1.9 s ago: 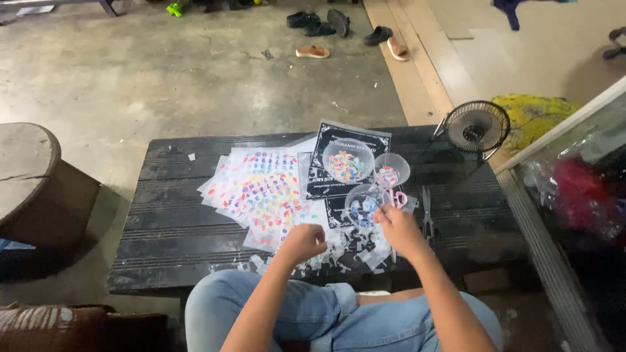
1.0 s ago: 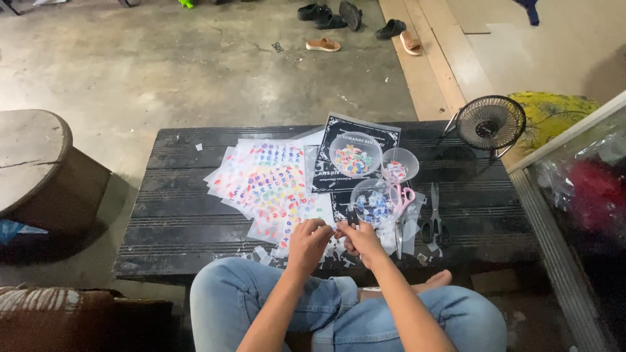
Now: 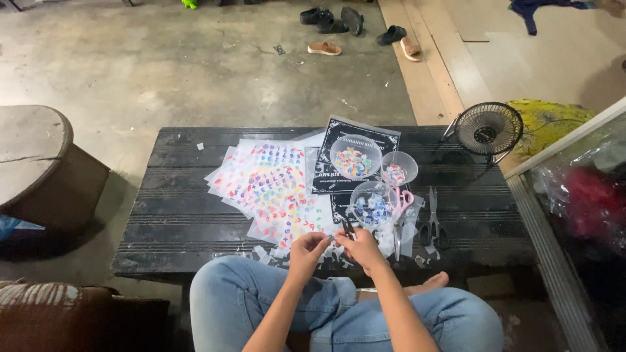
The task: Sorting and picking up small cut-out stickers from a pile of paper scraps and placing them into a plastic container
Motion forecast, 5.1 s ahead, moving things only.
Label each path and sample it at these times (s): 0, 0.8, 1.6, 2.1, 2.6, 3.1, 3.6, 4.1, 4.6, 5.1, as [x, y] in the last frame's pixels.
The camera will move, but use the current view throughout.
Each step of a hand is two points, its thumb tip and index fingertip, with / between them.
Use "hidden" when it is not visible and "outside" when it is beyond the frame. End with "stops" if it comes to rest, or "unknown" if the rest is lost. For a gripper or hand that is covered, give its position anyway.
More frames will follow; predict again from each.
small black thread snips: [347, 228] [340, 233] [325, 234] stops
small blue cut-out sticker: [331, 239] [320, 232] stops
left hand: [331, 239]/[330, 238] [320, 232]/[321, 233] [316, 229]/[317, 228] [320, 232]/[320, 231] [313, 229]/[313, 228] stops
right hand: [336, 237]/[336, 237] [337, 238]/[333, 239] [329, 238]/[322, 234] stops

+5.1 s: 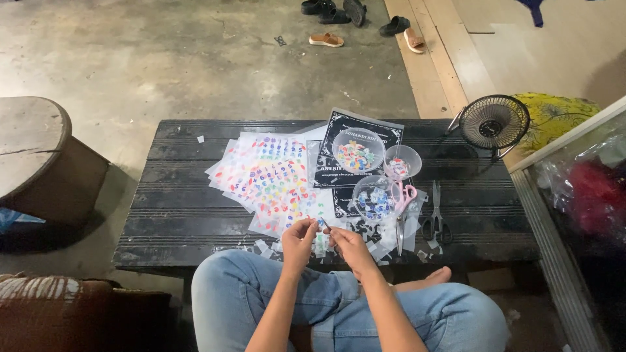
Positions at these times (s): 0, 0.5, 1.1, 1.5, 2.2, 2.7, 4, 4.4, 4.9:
small black thread snips: [327, 227] [327, 227] [330, 231] [330, 231] [332, 230] [341, 224] [326, 227] stops

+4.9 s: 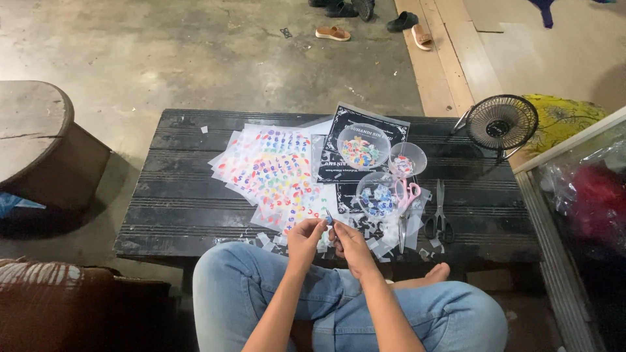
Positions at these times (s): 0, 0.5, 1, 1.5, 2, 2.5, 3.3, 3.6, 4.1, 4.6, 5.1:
right hand: [337, 224]/[328, 219] [337, 224]/[328, 220] [338, 224]/[328, 221] [339, 223]/[332, 222] [333, 230]/[331, 231] [336, 224]/[325, 227] [334, 224]/[327, 234] stops

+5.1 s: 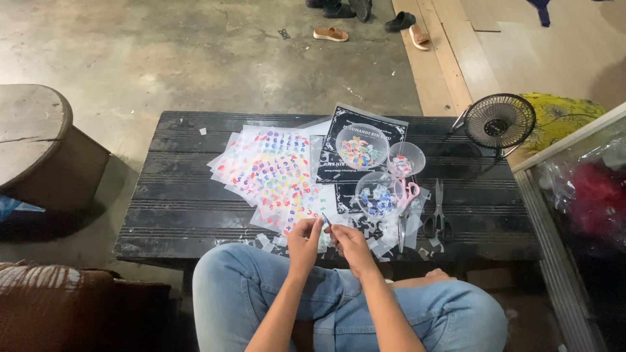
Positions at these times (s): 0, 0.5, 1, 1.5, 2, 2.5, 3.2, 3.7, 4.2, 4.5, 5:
small black thread snips: [328, 222] [328, 222] [328, 222] [328, 222] [329, 222] [329, 222] [342, 218] [337, 223] [338, 222] [346, 221] [346, 221]

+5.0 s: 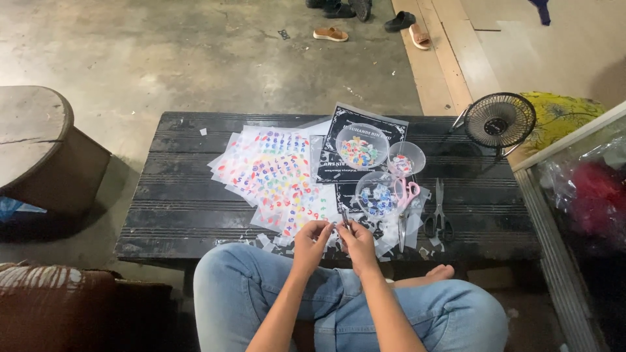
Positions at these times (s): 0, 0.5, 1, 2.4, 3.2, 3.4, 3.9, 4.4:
small black thread snips: [346, 221] [332, 224] [326, 222] [326, 221] [339, 218] [343, 222] [342, 222] [330, 221]
small blue cut-out sticker: [334, 225] [321, 218] [320, 218] [324, 220] stops
left hand: [331, 225]/[332, 226] [318, 219]/[321, 223] [316, 218]/[319, 221] [323, 221]/[325, 223] [321, 221]/[323, 224] [326, 222]/[328, 225] stops
right hand: [338, 226]/[337, 230] [338, 225]/[326, 228] [332, 226]/[322, 233] [333, 225]/[325, 235] [343, 221]/[332, 227] [346, 220]/[334, 225] [335, 225]/[333, 230] [336, 224]/[330, 236]

